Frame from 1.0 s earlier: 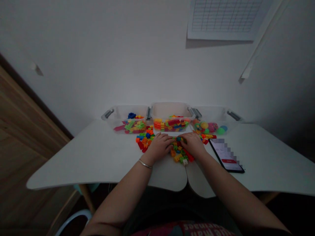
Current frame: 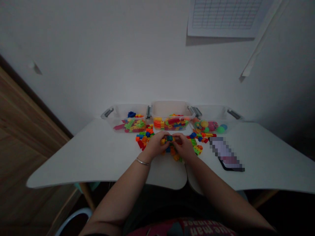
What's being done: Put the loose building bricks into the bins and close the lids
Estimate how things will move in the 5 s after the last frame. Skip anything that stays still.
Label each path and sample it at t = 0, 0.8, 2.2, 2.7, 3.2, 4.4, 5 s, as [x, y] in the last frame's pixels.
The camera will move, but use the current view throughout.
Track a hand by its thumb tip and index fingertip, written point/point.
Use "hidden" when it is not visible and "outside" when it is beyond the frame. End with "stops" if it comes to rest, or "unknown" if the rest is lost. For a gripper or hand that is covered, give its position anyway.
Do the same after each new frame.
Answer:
yellow building brick: [164, 140] [186, 114] hidden hidden hidden hidden hidden
teal building brick: [170, 138] [161, 134] [166, 136] [168, 135] [187, 114] hidden hidden
long light blue brick: [168, 149] [168, 149] [168, 149] [168, 149] [168, 149] [166, 145] [167, 141]
left hand: [168, 142]/[170, 137] [162, 137]/[165, 130] [164, 139]/[166, 132] [165, 137]/[165, 129] [163, 139]/[167, 138] [169, 152]/[169, 143] [168, 147]/[168, 136]
right hand: [173, 141]/[171, 137] [188, 115]/[187, 111] [168, 138]/[164, 134] [170, 137]/[167, 132] [187, 116]/[186, 112] [178, 130]/[174, 128] [172, 142]/[168, 135]

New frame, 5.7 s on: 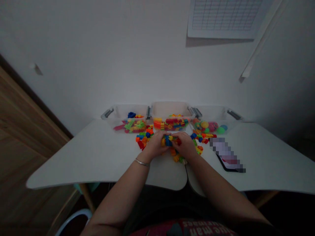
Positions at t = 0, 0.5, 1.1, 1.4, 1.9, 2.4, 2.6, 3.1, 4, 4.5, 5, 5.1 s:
long light blue brick: [167, 141] [167, 139] [167, 140] [167, 139] [167, 140] [166, 138] [167, 138] [168, 136] [186, 112] [180, 118] [175, 117] [175, 117]
small yellow brick: [171, 138] [180, 130] [186, 114] [182, 118] hidden hidden hidden hidden hidden hidden hidden hidden
left hand: [168, 146]/[169, 135] [167, 145]/[168, 134] [168, 145]/[169, 134] [168, 145]/[168, 133] [169, 147]/[168, 135] [167, 143]/[168, 132] [168, 144]/[169, 133] [168, 142]/[168, 131] [162, 141]/[164, 137] [163, 142]/[164, 139] stops
right hand: [173, 141]/[171, 137] [179, 132]/[180, 128] [189, 115]/[183, 112] [180, 118]/[179, 118] [178, 120]/[179, 117] [175, 131]/[176, 123] [169, 138]/[170, 131] [171, 137]/[172, 134] [186, 113]/[184, 110] [178, 117]/[178, 117] [179, 119]/[176, 117] [178, 122]/[175, 119]

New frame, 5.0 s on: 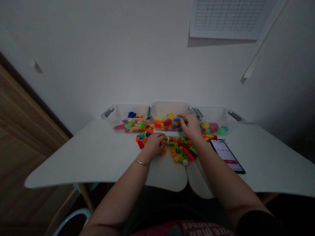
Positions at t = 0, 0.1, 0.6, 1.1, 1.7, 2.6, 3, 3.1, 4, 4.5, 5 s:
light green brick: hidden hidden [168, 140] [170, 139] [184, 123] hidden hidden hidden hidden hidden hidden
small green brick: hidden hidden hidden hidden hidden hidden [169, 143] [169, 143] [169, 142] [169, 142] [183, 122]
right hand: [180, 119]/[177, 117] [180, 122]/[177, 119] [173, 140]/[170, 137] [171, 143]/[169, 138] [184, 125]/[183, 121] [182, 117]/[180, 119] [172, 137]/[170, 138] [171, 140]/[170, 141] [171, 143]/[172, 143] [172, 144]/[172, 143] [182, 125]/[182, 125]

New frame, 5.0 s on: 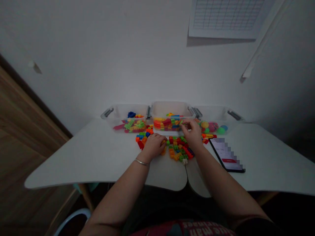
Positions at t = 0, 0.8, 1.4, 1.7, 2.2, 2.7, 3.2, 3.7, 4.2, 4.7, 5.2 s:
lime green toy piece: hidden hidden hidden hidden hidden [162, 138] [136, 119] hidden hidden hidden hidden
left hand: [165, 143]/[166, 141] [168, 146]/[169, 141] [169, 150]/[173, 147] [169, 149]/[173, 147] [169, 148]/[171, 147] [165, 138]/[166, 135] [140, 115]/[138, 110] [143, 117]/[142, 118] [159, 124]/[156, 113] [177, 153]/[181, 151] [179, 153]/[178, 151]
right hand: [181, 125]/[181, 125] [182, 115]/[179, 119] [181, 138]/[177, 138] [178, 146]/[175, 147] [178, 146]/[175, 146] [180, 144]/[177, 144] [180, 143]/[177, 144] [180, 143]/[177, 144] [180, 143]/[177, 143] [185, 141]/[181, 138] [185, 140]/[181, 137]

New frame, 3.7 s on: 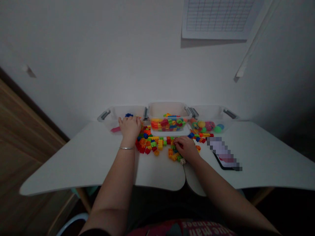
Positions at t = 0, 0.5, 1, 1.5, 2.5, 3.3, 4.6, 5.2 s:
small blue toy piece: hidden hidden hidden hidden [173, 145] hidden [206, 116] hidden
left hand: [138, 119]/[137, 120] [154, 125]/[152, 115] [173, 153]/[177, 151] [174, 153]/[174, 151] [170, 150]/[171, 147] [172, 150]/[172, 148] [163, 143]/[163, 141] [162, 144]/[162, 142]
right hand: [176, 143]/[173, 144] [176, 143]/[173, 143] [181, 141]/[177, 139] [181, 140]/[177, 138] [180, 141]/[177, 139] [178, 140]/[174, 140] [206, 118]/[206, 117] [202, 119]/[200, 121]

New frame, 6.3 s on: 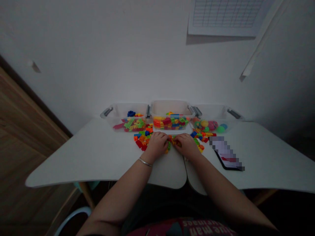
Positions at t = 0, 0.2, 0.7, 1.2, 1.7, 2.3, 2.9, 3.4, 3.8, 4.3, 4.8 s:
small yellow brick: hidden hidden [172, 138] [172, 137] [174, 135] [185, 113] hidden hidden hidden hidden hidden
small yellow brick: hidden hidden [169, 138] [168, 137] [169, 137] [167, 135] [167, 134] [168, 135] [168, 135] [169, 136] [180, 125]
left hand: [167, 143]/[169, 140] [168, 143]/[171, 141] [172, 142]/[174, 137] [172, 140]/[172, 136] [170, 140]/[171, 134] [166, 136]/[170, 132] [167, 137]/[168, 130] [167, 137]/[169, 130] [167, 137]/[169, 130] [168, 138]/[170, 134] [165, 136]/[167, 132]
right hand: [175, 143]/[174, 142] [175, 143]/[175, 142] [174, 140]/[174, 138] [171, 140]/[174, 137] [174, 137]/[175, 135] [187, 113]/[187, 111] [184, 118]/[183, 115] [171, 135]/[173, 132] [170, 135]/[167, 134] [169, 135]/[172, 133] [178, 126]/[182, 126]

